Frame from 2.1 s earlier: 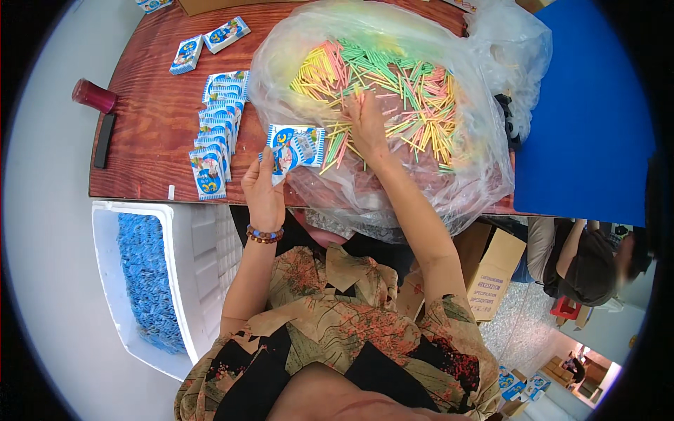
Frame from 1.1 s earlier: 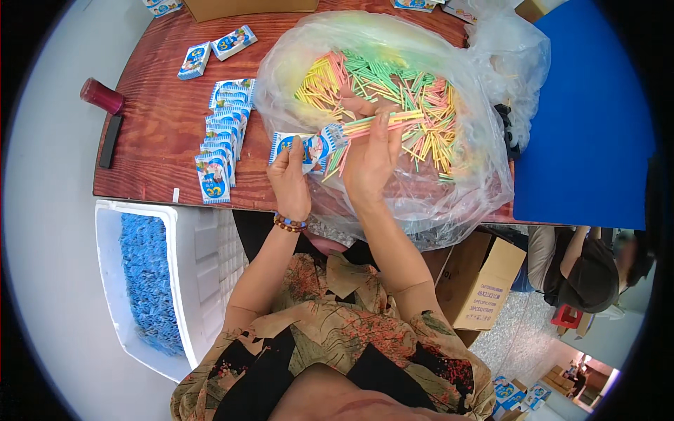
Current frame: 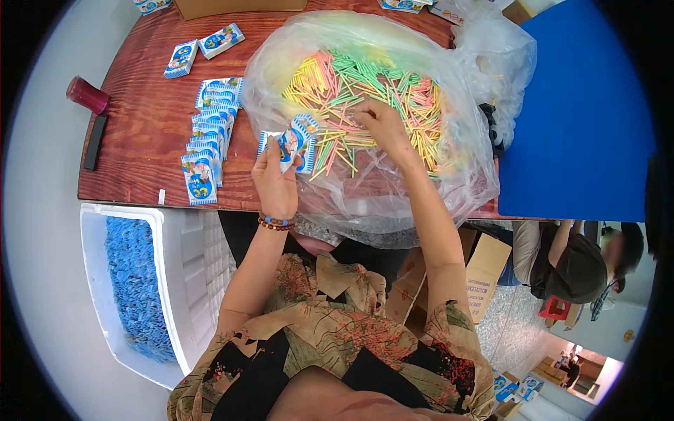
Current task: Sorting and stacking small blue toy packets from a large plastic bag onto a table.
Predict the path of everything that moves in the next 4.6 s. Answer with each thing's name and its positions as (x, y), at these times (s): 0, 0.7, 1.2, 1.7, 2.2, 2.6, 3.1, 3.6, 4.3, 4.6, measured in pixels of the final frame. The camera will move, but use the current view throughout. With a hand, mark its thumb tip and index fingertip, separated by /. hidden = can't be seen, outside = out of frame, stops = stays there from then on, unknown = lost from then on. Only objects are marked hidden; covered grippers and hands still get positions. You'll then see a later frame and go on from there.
blue and white candy packet: (292, 142) (290, 145) (296, 140) (295, 139) (280, 128) (243, 156) (201, 179) stops
blue and white candy packet: (298, 156) (298, 156) (298, 156) (298, 156) (298, 156) (298, 156) (298, 156) (286, 151) stops
left hand: (271, 143)/(284, 143) (266, 145)/(278, 143) (272, 141)/(287, 140) (271, 141)/(283, 133) (262, 138)/(275, 125) (191, 179)/(187, 159) (193, 196)/(172, 189) (214, 185)/(180, 178) (273, 143)/(260, 130) (275, 148)/(277, 141)
right hand: (359, 114)/(358, 115) (342, 117)/(351, 116) (352, 112)/(348, 109) (315, 119)/(313, 108) (304, 126)/(301, 122) (265, 150)/(263, 147) (205, 162)/(207, 162) (305, 144)/(311, 131) (305, 136)/(305, 135) (302, 147)/(301, 147)

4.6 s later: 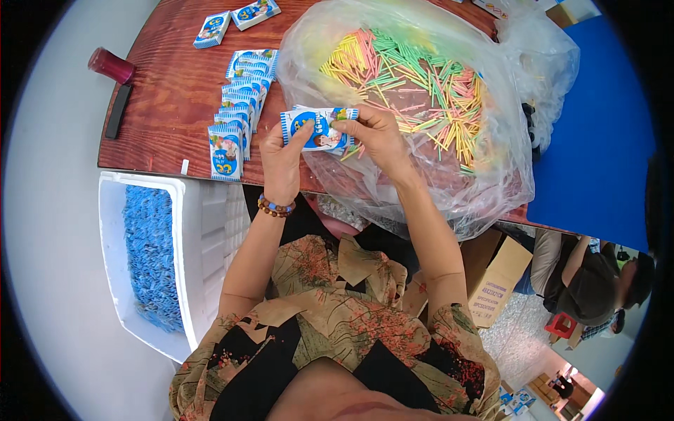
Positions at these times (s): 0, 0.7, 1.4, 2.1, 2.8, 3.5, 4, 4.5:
blue and white candy packet: (319, 128) (325, 135) (327, 148) (291, 141) (298, 143) stops
bunch of mostly green candy sticks: hidden hidden hidden hidden (414, 60) (410, 63) (410, 63) (432, 66)
left hand: (309, 124)/(312, 117) (301, 128)/(312, 128) (308, 134)/(323, 139) (273, 134)/(286, 136) stops
right hand: (338, 125)/(336, 125) (362, 126)/(355, 126) (344, 173)/(334, 160) (372, 146)/(352, 125) (375, 118)/(377, 111) (401, 76)/(412, 68) (409, 81)/(407, 65) (423, 67)/(419, 63)

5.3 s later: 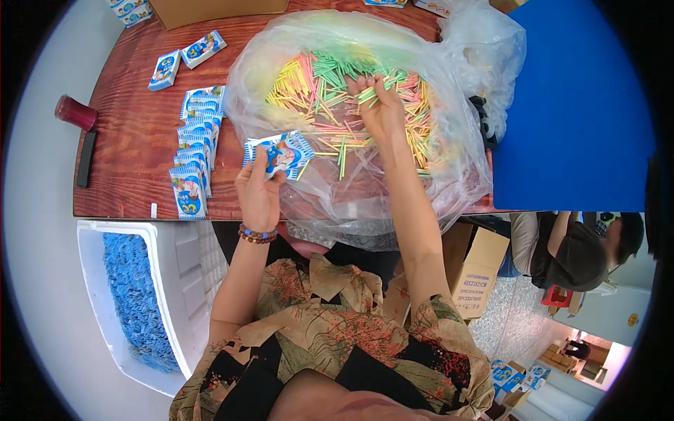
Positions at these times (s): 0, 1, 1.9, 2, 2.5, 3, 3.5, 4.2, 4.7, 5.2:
blue and white candy packet: (280, 157) (308, 153) (309, 151) (310, 149) (303, 151) (302, 147) (302, 146) (286, 140) (290, 134) (299, 151)
bunch of mostly green candy sticks: (379, 88) (358, 130) hidden hidden hidden hidden hidden hidden hidden hidden
few thin candy sticks: hidden hidden hidden hidden (361, 89) (372, 87) (337, 125) hidden hidden hidden
left hand: (260, 151)/(270, 153) (285, 149)/(297, 149) (291, 145)/(301, 140) (288, 146)/(299, 142) (281, 152)/(290, 147) (280, 148)/(288, 144) (278, 147)/(289, 141) (264, 144)/(279, 133) (271, 143)/(282, 130) (232, 158)/(225, 141)
right hand: (381, 81)/(377, 76) (368, 121)/(355, 115) (344, 128)/(324, 118) (363, 117)/(343, 108) (363, 100)/(363, 94) (369, 96)/(377, 103) (328, 135)/(330, 140) (311, 121)/(304, 110) (310, 139)/(312, 124) (318, 154)/(317, 149)

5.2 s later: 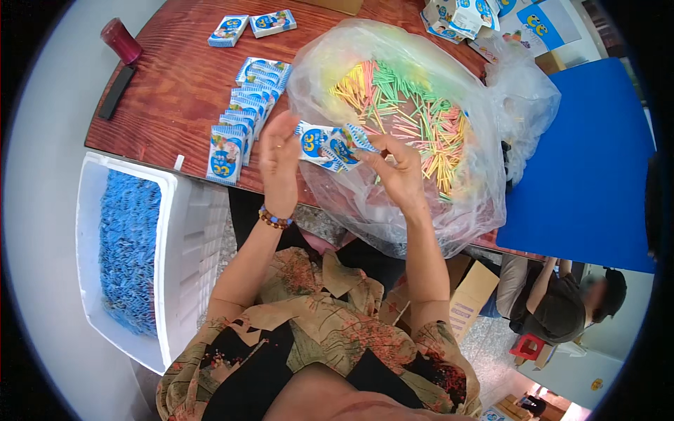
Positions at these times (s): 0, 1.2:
blue and white candy packet: (349, 146) (228, 155)
left hand: (286, 133)/(282, 116) (206, 174)/(182, 161)
right hand: (365, 154)/(365, 149) (241, 147)/(243, 151)

